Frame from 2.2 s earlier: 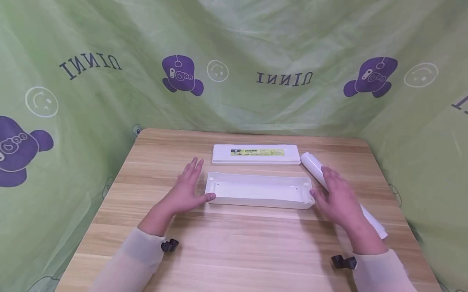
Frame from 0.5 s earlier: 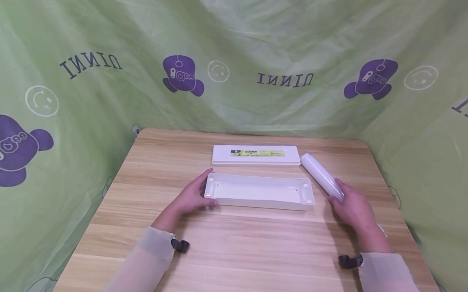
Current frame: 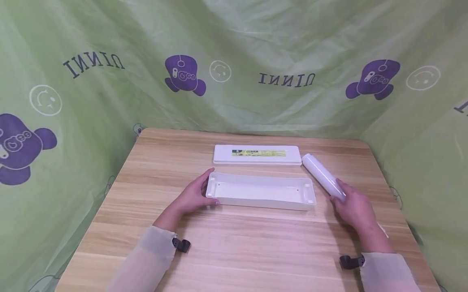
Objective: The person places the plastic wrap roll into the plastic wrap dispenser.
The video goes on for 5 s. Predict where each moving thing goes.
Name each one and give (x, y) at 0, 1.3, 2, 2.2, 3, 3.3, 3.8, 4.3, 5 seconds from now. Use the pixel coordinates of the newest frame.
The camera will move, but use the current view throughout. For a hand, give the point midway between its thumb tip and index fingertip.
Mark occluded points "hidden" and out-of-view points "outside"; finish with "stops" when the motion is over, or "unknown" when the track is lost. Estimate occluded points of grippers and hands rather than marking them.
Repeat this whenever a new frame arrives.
white plastic wrap roll: (343, 194) (341, 185) (336, 182) (332, 181) (315, 178) (310, 177) (305, 177) (299, 177) (290, 179)
right hand: (337, 189) (336, 180) (330, 177) (326, 176) (308, 176) (304, 175) (300, 175) (294, 175) (283, 178)

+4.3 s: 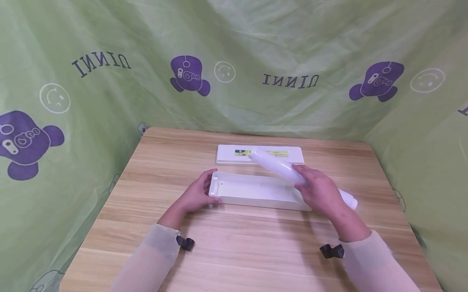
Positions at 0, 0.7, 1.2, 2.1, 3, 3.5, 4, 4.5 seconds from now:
white plastic wrap roll: (302, 178) (292, 179) (287, 181) (273, 184) (268, 186) (265, 186) stops
right hand: (296, 175) (286, 178) (280, 180) (266, 186) (262, 188) (260, 189) stops

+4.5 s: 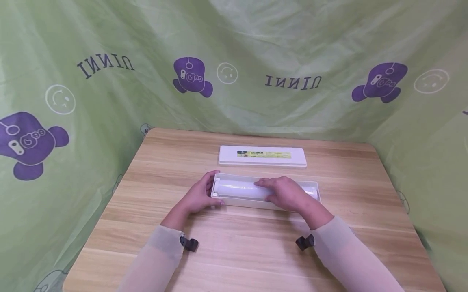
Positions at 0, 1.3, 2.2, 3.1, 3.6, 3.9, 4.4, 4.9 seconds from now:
right hand: (261, 192) (267, 189) (279, 191) (287, 191) (290, 192) (292, 191) (296, 192) (301, 192)

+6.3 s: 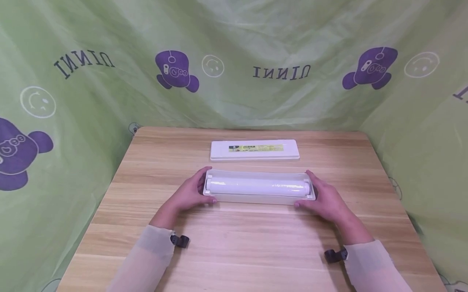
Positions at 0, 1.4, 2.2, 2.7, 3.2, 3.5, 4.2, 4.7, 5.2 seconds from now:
left hand: (213, 184) (211, 166) (208, 158) (209, 155) (212, 154) (213, 153) (216, 151) stops

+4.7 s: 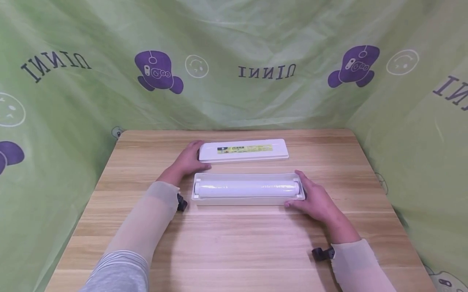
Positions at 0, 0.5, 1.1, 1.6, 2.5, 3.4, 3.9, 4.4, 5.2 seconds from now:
right hand: (292, 187) (292, 187) (291, 187) (292, 187) (292, 188) (293, 175) (293, 163) unknown

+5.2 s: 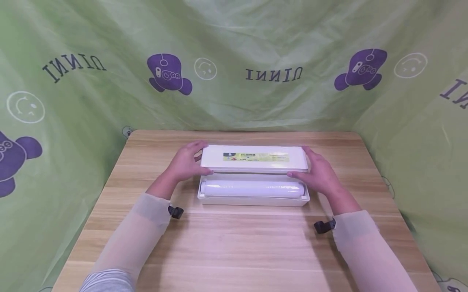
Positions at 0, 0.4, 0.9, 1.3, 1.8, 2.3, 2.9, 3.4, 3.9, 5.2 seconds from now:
white dispenser lid with yellow-green label: (254, 158) (254, 161) (254, 165) (254, 168) (254, 173) (254, 176) (255, 177) (255, 178) (254, 180) (254, 182)
left hand: (210, 159) (207, 162) (207, 166) (207, 168) (207, 173) (207, 176) (207, 177) (208, 179) (210, 182) (210, 188)
right hand: (297, 159) (298, 162) (299, 167) (300, 170) (300, 176) (299, 179) (299, 179) (299, 181) (297, 180) (296, 187)

